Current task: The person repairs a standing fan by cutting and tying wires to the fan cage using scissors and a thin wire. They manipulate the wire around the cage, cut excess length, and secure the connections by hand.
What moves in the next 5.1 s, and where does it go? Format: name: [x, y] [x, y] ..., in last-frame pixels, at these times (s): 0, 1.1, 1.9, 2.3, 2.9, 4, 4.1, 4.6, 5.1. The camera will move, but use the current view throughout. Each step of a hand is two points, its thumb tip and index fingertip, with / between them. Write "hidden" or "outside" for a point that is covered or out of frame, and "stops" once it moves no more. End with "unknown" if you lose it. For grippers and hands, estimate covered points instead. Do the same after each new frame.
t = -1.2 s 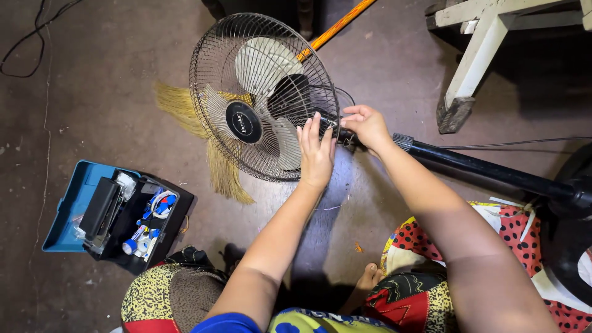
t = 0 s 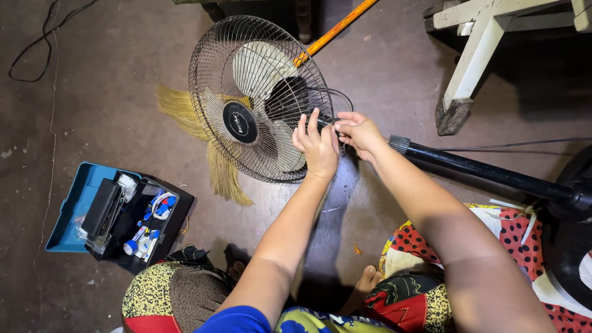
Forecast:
left hand: [334, 130]/[330, 129] [333, 136]/[329, 126] [338, 139]/[336, 128] [331, 141]/[333, 130] [324, 144]/[325, 135] outside/[588, 16] outside outside outside
right hand: [338, 126]/[338, 116] [339, 128]/[338, 118] [341, 130]/[338, 119] [339, 129]/[338, 120] [337, 127]/[339, 120] outside outside outside outside

